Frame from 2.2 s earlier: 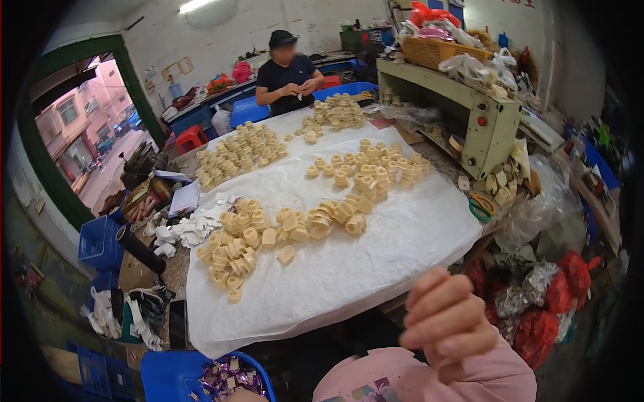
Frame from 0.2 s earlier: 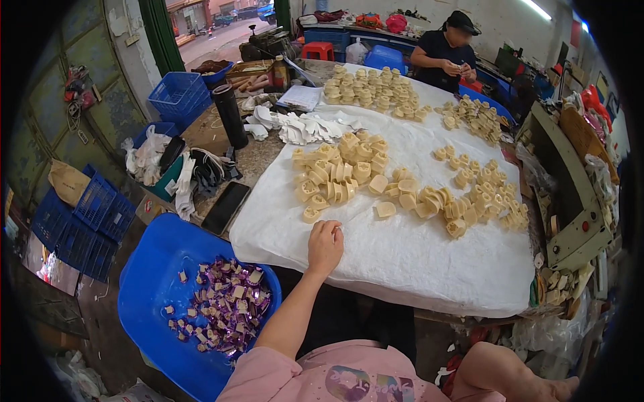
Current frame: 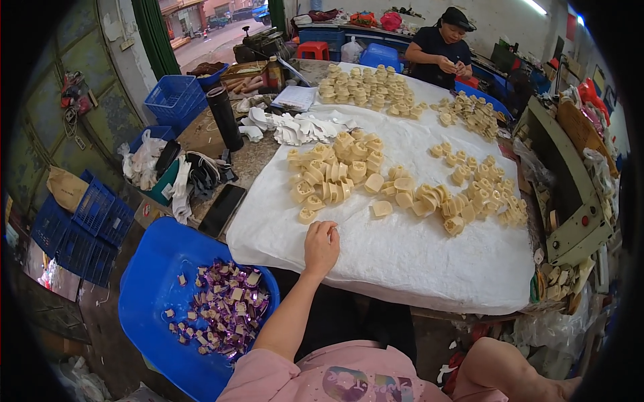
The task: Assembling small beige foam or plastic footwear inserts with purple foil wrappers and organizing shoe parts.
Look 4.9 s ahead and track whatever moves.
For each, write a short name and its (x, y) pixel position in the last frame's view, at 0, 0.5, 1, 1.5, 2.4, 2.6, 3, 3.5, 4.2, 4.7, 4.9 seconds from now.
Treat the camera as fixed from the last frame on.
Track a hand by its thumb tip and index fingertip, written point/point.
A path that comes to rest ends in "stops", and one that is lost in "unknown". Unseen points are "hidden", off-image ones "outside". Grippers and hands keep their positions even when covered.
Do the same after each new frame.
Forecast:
stack of white curved wrappers: (307, 128) (307, 128) (307, 128) (307, 128) (307, 128) (307, 128) (320, 124) (326, 117) (280, 88) (261, 215) (265, 217)
left hand: (335, 232)/(335, 226) (337, 236)/(338, 231) (335, 241)/(337, 236) (336, 244)/(339, 238) (287, 137)/(285, 137) (283, 134)/(282, 137) (292, 128)/(284, 128) (312, 124)/(310, 122) (232, 95)/(246, 86) (223, 208)/(235, 196) (229, 211)/(243, 201)

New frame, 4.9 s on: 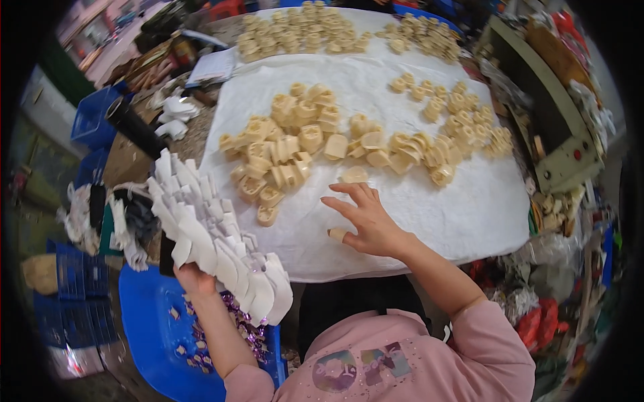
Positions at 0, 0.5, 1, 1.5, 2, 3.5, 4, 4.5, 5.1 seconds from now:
stack of white curved wrappers: (216, 236) (260, 198) (264, 195) (314, 157) stops
bunch of beige heel blocks: (409, 152) (409, 152) (409, 152) (409, 152) (415, 150) (409, 179) (345, 195) hidden hidden
bunch of beige heel blocks: hidden (500, 142) (500, 142) (500, 142) (490, 141) (487, 147) (373, 162) (398, 157) (398, 157)
bunch of beige heel blocks: hidden hidden hidden hidden hidden hidden (500, 139) (500, 139) (483, 134)
left hand: (178, 246)/(186, 226) (210, 199)/(222, 185) (210, 179)/(199, 166) (381, 163)/(391, 129) (426, 163)/(435, 130) (408, 200)/(419, 169) (362, 214)/(359, 174) (371, 206)/(376, 162) (460, 166)/(475, 132)
right hand: (346, 232)/(326, 200) (468, 170)/(482, 154) (473, 167)/(488, 155) (489, 158)/(511, 135) (491, 158)/(493, 128) (477, 167)/(496, 135) (366, 203)/(368, 153) (478, 151)/(504, 128) (479, 145)/(491, 122)

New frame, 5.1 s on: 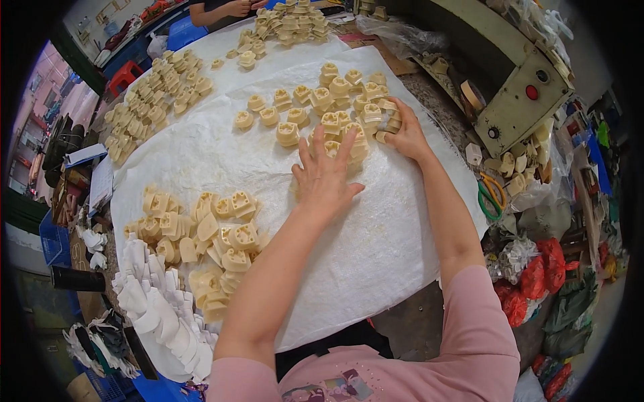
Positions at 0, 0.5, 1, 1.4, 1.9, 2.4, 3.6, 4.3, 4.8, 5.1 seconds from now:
bunch of beige heel blocks: (342, 146) (337, 158) (245, 217) (230, 249) hidden hidden hidden hidden hidden hidden
bunch of beige heel blocks: (383, 118) (387, 110) (381, 119) (338, 159) (233, 271) (223, 266) hidden hidden hidden hidden
bunch of beige heel blocks: hidden hidden hidden hidden (280, 211) (280, 211) (237, 229) (248, 230) (221, 224) (221, 224)
bunch of beige heel blocks: hidden hidden hidden hidden hidden (374, 95) (399, 94) (384, 96) (410, 90) (394, 79)
left hand: (352, 189)/(355, 136) (332, 182)/(337, 150) (260, 231)/(247, 199) (231, 258)/(215, 224) (204, 247)/(177, 214) (324, 264)/(333, 217) (229, 255)/(228, 217) (244, 261)/(232, 205) (296, 243)/(308, 202) (330, 218)/(346, 181)
right hand: (385, 133)/(391, 96) (388, 117)/(400, 89) (381, 134)/(383, 101) (341, 177)/(337, 144) (244, 285)/(216, 259) (360, 122)/(374, 83) (390, 99)/(399, 75) (379, 105)/(387, 79) (406, 89)/(419, 78) (395, 81)/(407, 59)

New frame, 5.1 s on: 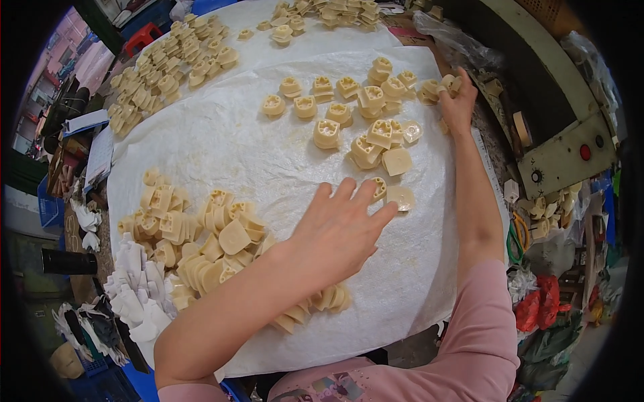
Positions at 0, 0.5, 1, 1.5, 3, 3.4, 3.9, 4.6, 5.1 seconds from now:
bunch of beige heel blocks: (443, 88) (432, 80) (447, 91) (438, 94) hidden hidden hidden hidden hidden
bunch of beige heel blocks: (393, 186) (399, 171) (390, 160) (391, 165) hidden hidden hidden hidden hidden
small stack of beige heel blocks: hidden hidden hidden hidden (387, 248) (376, 199) (290, 275) hidden hidden
left hand: (362, 245)/(388, 206) (384, 216)/(410, 198) (388, 201)/(402, 184) (388, 201)/(398, 192) (254, 320)/(229, 295) (267, 324)/(237, 304) (238, 344)/(212, 329) (202, 349)/(190, 332) (207, 353)/(187, 339)
right hand: (444, 91)/(461, 71) (428, 90)/(429, 62) (445, 98)/(452, 77) (439, 106)/(438, 80) (279, 258)/(231, 222) (378, 213)/(378, 185) (296, 266)/(278, 231) (225, 321)/(220, 317) (234, 336)/(219, 333)

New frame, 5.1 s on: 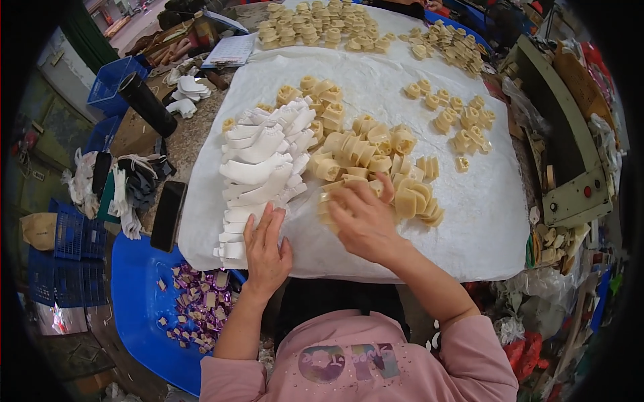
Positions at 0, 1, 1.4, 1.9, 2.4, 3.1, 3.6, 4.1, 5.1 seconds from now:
single white curved wrapper: hidden hidden hidden hidden hidden hidden (329, 276) (335, 256) (331, 251)
beige heel block: hidden hidden hidden hidden hidden hidden hidden (416, 216) (448, 238)
left hand: (279, 242)/(280, 212) (234, 231)/(219, 209) (229, 234)/(209, 212) (236, 244)/(220, 222) (261, 251)/(243, 226) (268, 232)/(262, 187) (346, 283)/(352, 257) (336, 256)/(345, 247) (326, 251)/(339, 236)
right hand: (341, 219)/(334, 208) (413, 203)/(424, 184) (396, 207)/(425, 179) (420, 241)/(428, 227) (295, 215)/(281, 201) (315, 213)/(303, 208) (340, 284)/(341, 273) (405, 224)/(420, 204) (454, 248)/(456, 229)

